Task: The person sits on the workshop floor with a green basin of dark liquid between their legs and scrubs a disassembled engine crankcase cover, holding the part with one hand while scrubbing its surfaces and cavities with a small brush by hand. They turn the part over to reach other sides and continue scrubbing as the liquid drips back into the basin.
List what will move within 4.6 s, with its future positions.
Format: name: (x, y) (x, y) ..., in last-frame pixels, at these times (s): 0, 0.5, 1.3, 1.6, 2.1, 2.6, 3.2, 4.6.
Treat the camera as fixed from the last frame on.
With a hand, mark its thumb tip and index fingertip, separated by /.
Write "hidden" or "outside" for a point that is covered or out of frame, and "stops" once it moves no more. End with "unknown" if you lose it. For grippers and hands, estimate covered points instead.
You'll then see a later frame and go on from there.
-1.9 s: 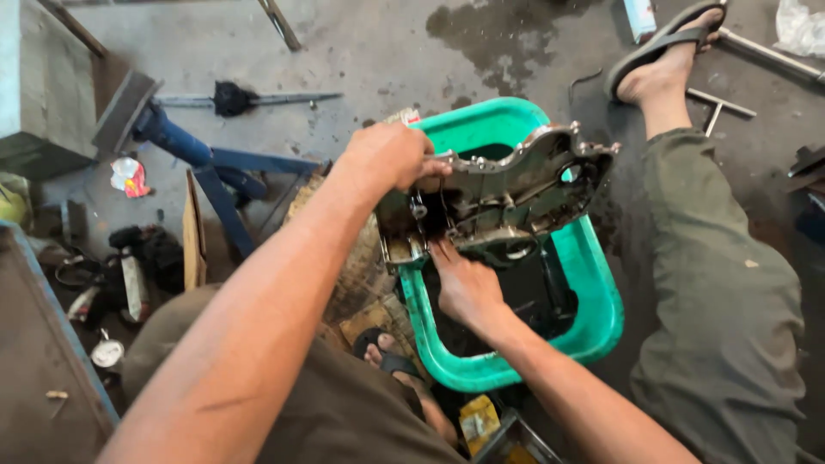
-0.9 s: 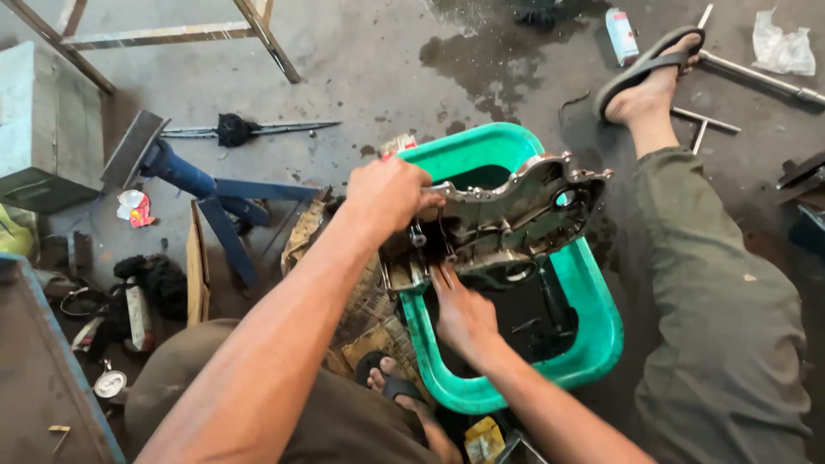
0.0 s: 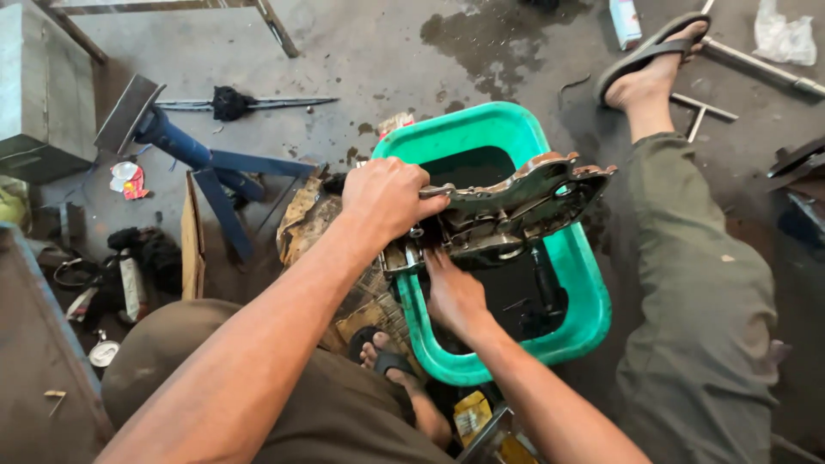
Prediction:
metal engine crankcase cover: (494, 217) (493, 218) (494, 216) (492, 218) (493, 216) (494, 219) (503, 225) (503, 231)
small purple scrubbing piece: hidden hidden hidden hidden hidden hidden (426, 258) (425, 276)
left hand: (444, 203)/(417, 194) (447, 206)/(417, 199) (455, 213)/(418, 205) (454, 216)/(421, 205) (453, 216)/(420, 205) (452, 211)/(419, 200) (459, 217)/(424, 209) (466, 215)/(432, 201)
right hand: (436, 290)/(427, 248) (444, 296)/(433, 252) (434, 278)/(428, 252) (433, 290)/(426, 248) (442, 290)/(428, 250) (445, 304)/(427, 253) (413, 268)/(416, 256) (416, 279)/(418, 266)

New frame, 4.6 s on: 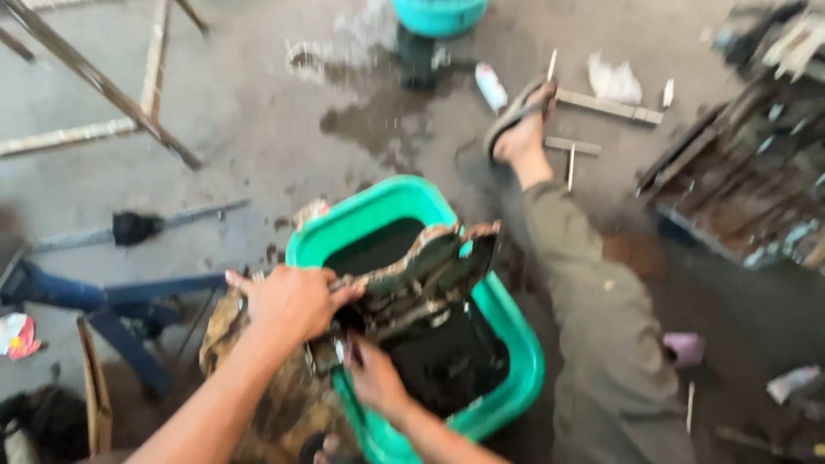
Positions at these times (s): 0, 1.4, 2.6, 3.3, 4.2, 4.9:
metal engine crankcase cover: (401, 293) (391, 280) (391, 278) (390, 279) (401, 280) (396, 282)
small purple scrubbing piece: (355, 349) (350, 340) (376, 323) (325, 313) hidden hidden
left hand: (360, 289)/(331, 282) (354, 277)/(316, 280) (356, 276)/(318, 278) (353, 273)/(311, 278) (364, 279)/(322, 287) (362, 280)/(326, 289)
right hand: (345, 355)/(346, 341) (333, 371)/(348, 321) (366, 323)/(374, 302) (338, 336)/(335, 317) (338, 362)/(332, 318) (353, 371)/(344, 314)

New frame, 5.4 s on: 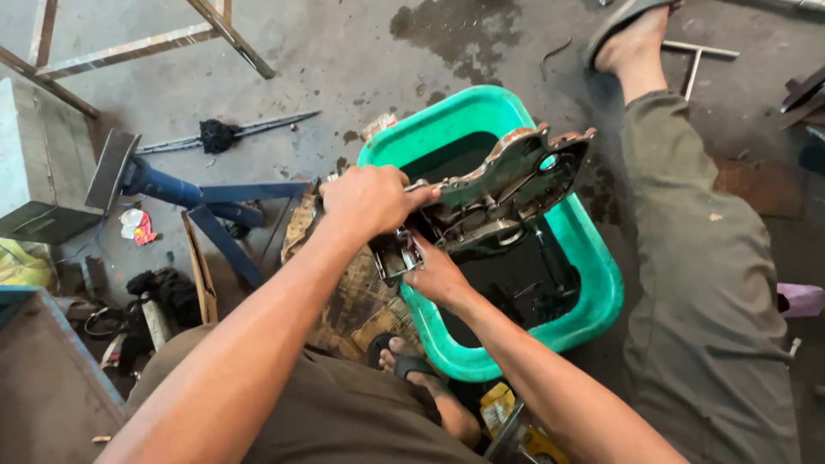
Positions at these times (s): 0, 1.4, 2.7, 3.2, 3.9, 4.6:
small purple scrubbing piece: hidden (447, 288) (428, 264) (425, 250) hidden hidden
left hand: (439, 198)/(401, 204) (435, 196)/(389, 198) stops
right hand: (411, 277)/(404, 233) (445, 291)/(439, 286) (434, 279)/(436, 261) (423, 249)/(429, 236) (410, 246)/(403, 248) (420, 257)/(417, 237)

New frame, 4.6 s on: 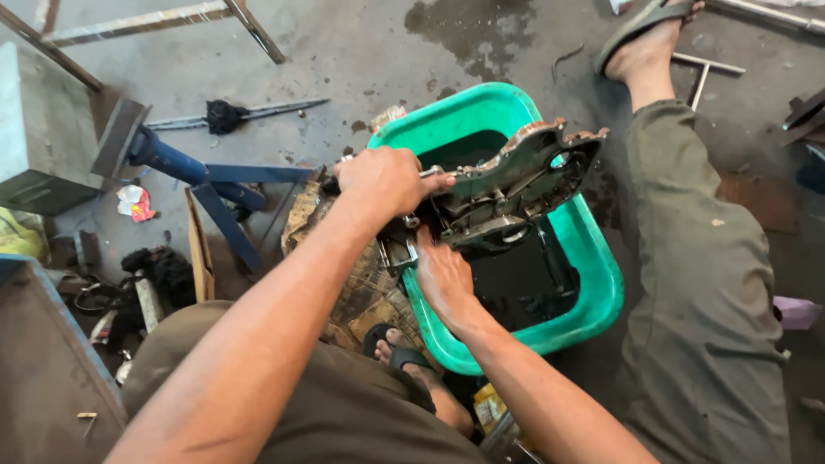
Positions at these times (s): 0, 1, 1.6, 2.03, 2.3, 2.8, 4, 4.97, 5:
right hand: (429, 251)/(426, 231) (428, 248)/(428, 238) (425, 249)/(415, 232) (416, 232)/(410, 226) (418, 234)/(409, 222) (403, 271)/(404, 229) (434, 233)/(435, 232) (435, 241)/(431, 224) (434, 241)/(432, 227)

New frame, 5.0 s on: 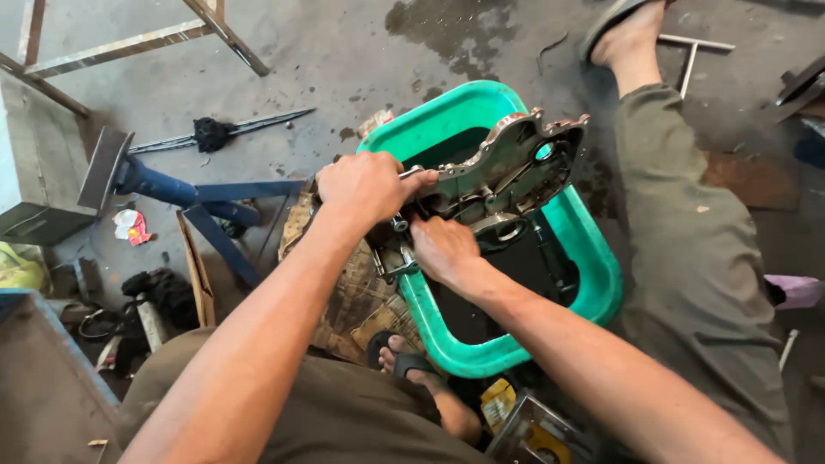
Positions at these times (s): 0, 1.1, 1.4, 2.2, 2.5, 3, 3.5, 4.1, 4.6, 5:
small purple scrubbing piece: hidden hidden hidden hidden hidden hidden hidden (396, 264) (449, 278) (439, 255)
right hand: (423, 241)/(421, 226) (428, 256)/(414, 237) (395, 277)/(386, 258) (397, 262)/(389, 245) (365, 275)/(386, 252) (381, 289)/(394, 251) (377, 258)/(383, 247) (391, 306)/(386, 249) (454, 286)/(448, 278) (468, 303)/(463, 291)

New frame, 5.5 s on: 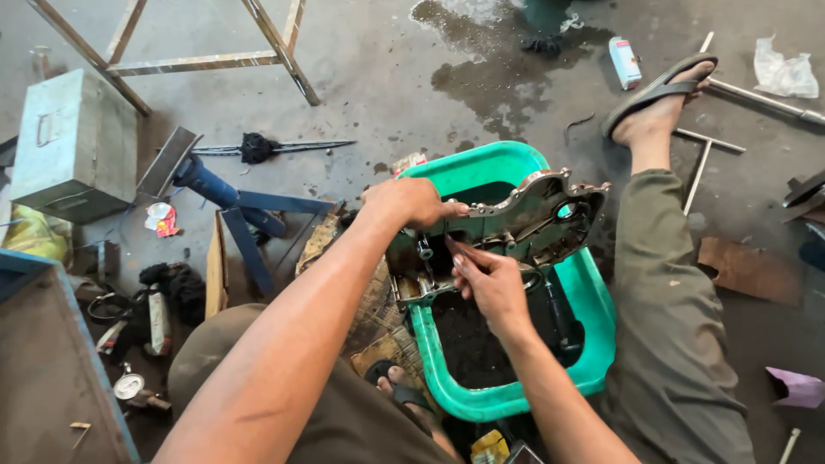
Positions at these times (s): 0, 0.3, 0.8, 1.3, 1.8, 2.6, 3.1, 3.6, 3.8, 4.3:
small purple scrubbing piece: (452, 246) (438, 249) (439, 254) (437, 267) hidden hidden hidden (437, 263) (454, 260) hidden
right hand: (455, 263)/(448, 252) (439, 258)/(439, 240) (439, 263)/(439, 246) (433, 260)/(433, 255) (439, 266)/(436, 254) (433, 274)/(437, 266) (443, 252)/(438, 238) (433, 270)/(432, 265) (454, 266)/(450, 246) (480, 256)/(463, 242)

